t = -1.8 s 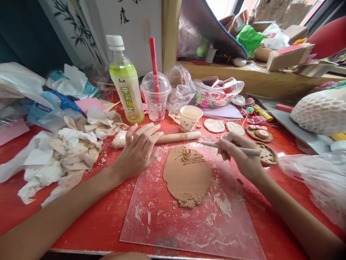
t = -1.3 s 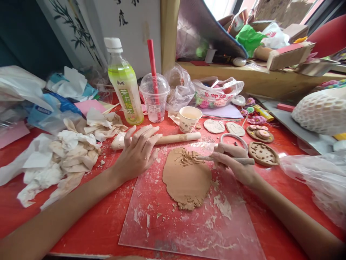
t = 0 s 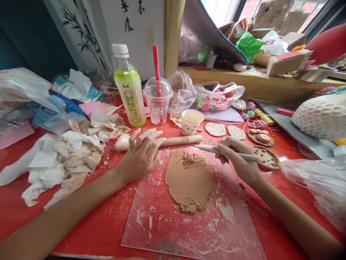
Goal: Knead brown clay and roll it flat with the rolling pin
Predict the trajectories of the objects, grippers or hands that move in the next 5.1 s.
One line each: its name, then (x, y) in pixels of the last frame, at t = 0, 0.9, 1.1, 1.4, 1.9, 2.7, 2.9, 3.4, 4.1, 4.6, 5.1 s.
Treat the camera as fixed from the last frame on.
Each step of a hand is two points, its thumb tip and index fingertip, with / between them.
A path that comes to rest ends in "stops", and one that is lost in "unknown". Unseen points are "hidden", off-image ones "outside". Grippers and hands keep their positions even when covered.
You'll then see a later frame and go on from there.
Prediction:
grey sculpting knife: (227, 154) (227, 159) (226, 168) (227, 160) (235, 162) (235, 172) (237, 177) (236, 178) (239, 170) (232, 174) (234, 173)
right hand: (215, 149)/(220, 160) (215, 153)/(224, 166) (213, 158)/(225, 170) (219, 152)/(226, 164) (222, 154)/(230, 168) (223, 163)/(233, 177) (226, 166)/(236, 180) (225, 166)/(235, 181) (229, 162)/(237, 176) (223, 165)/(232, 179) (220, 163)/(230, 177)

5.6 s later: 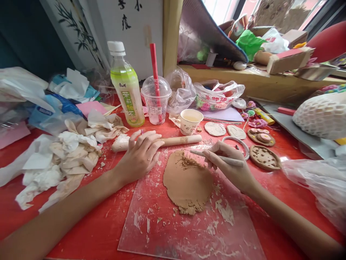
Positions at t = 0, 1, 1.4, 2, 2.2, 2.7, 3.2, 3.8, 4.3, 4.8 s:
grey sculpting knife: (216, 157) (211, 158) (203, 153) (205, 152) (207, 154) (204, 153) (204, 156) (226, 156) (227, 151) (227, 152)
left hand: (157, 153)/(164, 142) (158, 154)/(164, 144) (158, 154)/(164, 143) (158, 155)/(164, 144) (157, 154)/(164, 144) (158, 154)/(164, 144) (157, 155)/(165, 145) (169, 166)/(178, 159) (175, 170)/(182, 160) (180, 172)/(185, 163)
right hand: (205, 153)/(211, 161) (199, 154)/(209, 163) (196, 150)/(202, 157) (197, 148)/(205, 158) (198, 149)/(207, 159) (195, 148)/(204, 157) (194, 152)/(203, 160) (224, 150)/(213, 156) (227, 143)/(216, 152) (228, 143)/(218, 155)

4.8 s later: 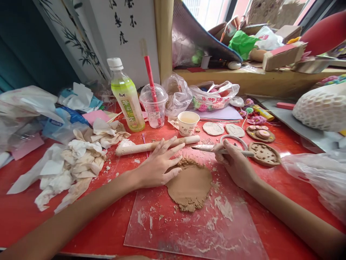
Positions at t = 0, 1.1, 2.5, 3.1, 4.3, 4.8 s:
left hand: (180, 172)/(186, 163) (188, 160)/(197, 154) (204, 160)/(211, 177) (219, 164)/(220, 193) (191, 202)/(208, 176) (176, 210)/(202, 186)
right hand: (224, 141)/(215, 154) (227, 140)/(219, 153) (233, 136)/(223, 148) (232, 135)/(221, 149) (234, 135)/(222, 149) (231, 138)/(222, 150)

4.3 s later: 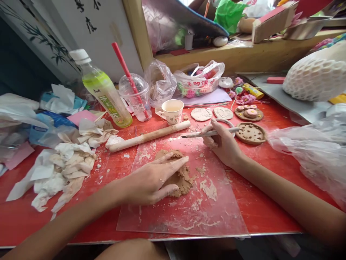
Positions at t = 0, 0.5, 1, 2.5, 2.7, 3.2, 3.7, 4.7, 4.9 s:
left hand: (175, 188)/(190, 162) (162, 197)/(182, 172) (159, 178)/(173, 154) (130, 182)/(146, 160) (137, 187)/(152, 166) (141, 179)/(154, 157) (144, 171)/(157, 153) (157, 169)/(166, 151) (157, 159)/(165, 145)
right hand: (214, 119)/(203, 134) (211, 122)/(204, 135) (211, 122)/(203, 136) (210, 124)/(202, 136) (209, 123)/(202, 137) (209, 124)/(201, 137) (208, 124)/(200, 138) (204, 125)/(198, 140) (205, 125)/(199, 140)

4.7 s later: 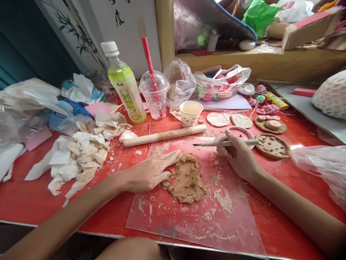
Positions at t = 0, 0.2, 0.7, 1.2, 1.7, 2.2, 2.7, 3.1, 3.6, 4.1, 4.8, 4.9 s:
brown clay: (185, 178) (184, 178) (184, 178) (190, 181) (195, 180) (197, 176) (190, 176) stops
left hand: (171, 170)/(181, 152) (172, 160)/(180, 146) (180, 158)/(191, 146) (186, 198)/(195, 154) (198, 195)/(201, 162) (209, 193)/(202, 155) (179, 195)/(190, 159) (175, 189)/(192, 159) (174, 178)/(194, 156) (180, 183)/(196, 158) (168, 180)/(182, 147) (175, 180)/(191, 148)

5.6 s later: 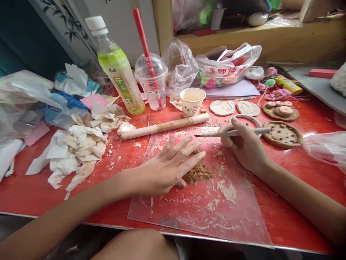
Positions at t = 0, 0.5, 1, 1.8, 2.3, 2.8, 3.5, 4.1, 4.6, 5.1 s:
brown clay: (196, 170) (202, 172) (198, 167) (199, 164) (204, 168) (199, 166) (195, 165) (204, 164) (194, 161) (198, 158)
grey sculpting knife: (232, 133) (232, 133) (233, 133) (233, 132) (238, 129) (239, 130) (240, 129) (240, 127) (237, 129) (236, 130)
left hand: (182, 178)/(206, 155) (195, 181)/(216, 164) (205, 185)/(200, 140) (197, 175)/(205, 148) (220, 176)/(208, 141) (208, 176)/(208, 147) (211, 181)/(214, 153) (218, 158)/(205, 175) (200, 175)/(200, 145) (201, 163)/(203, 147)
right hand: (231, 119)/(221, 135) (231, 119)/(221, 136) (232, 119)/(222, 136) (233, 118)/(222, 136) (241, 115)/(228, 132) (243, 115)/(229, 132) (247, 114)/(228, 128) (248, 113)/(232, 127) (245, 113)/(227, 129) (241, 116)/(227, 132)

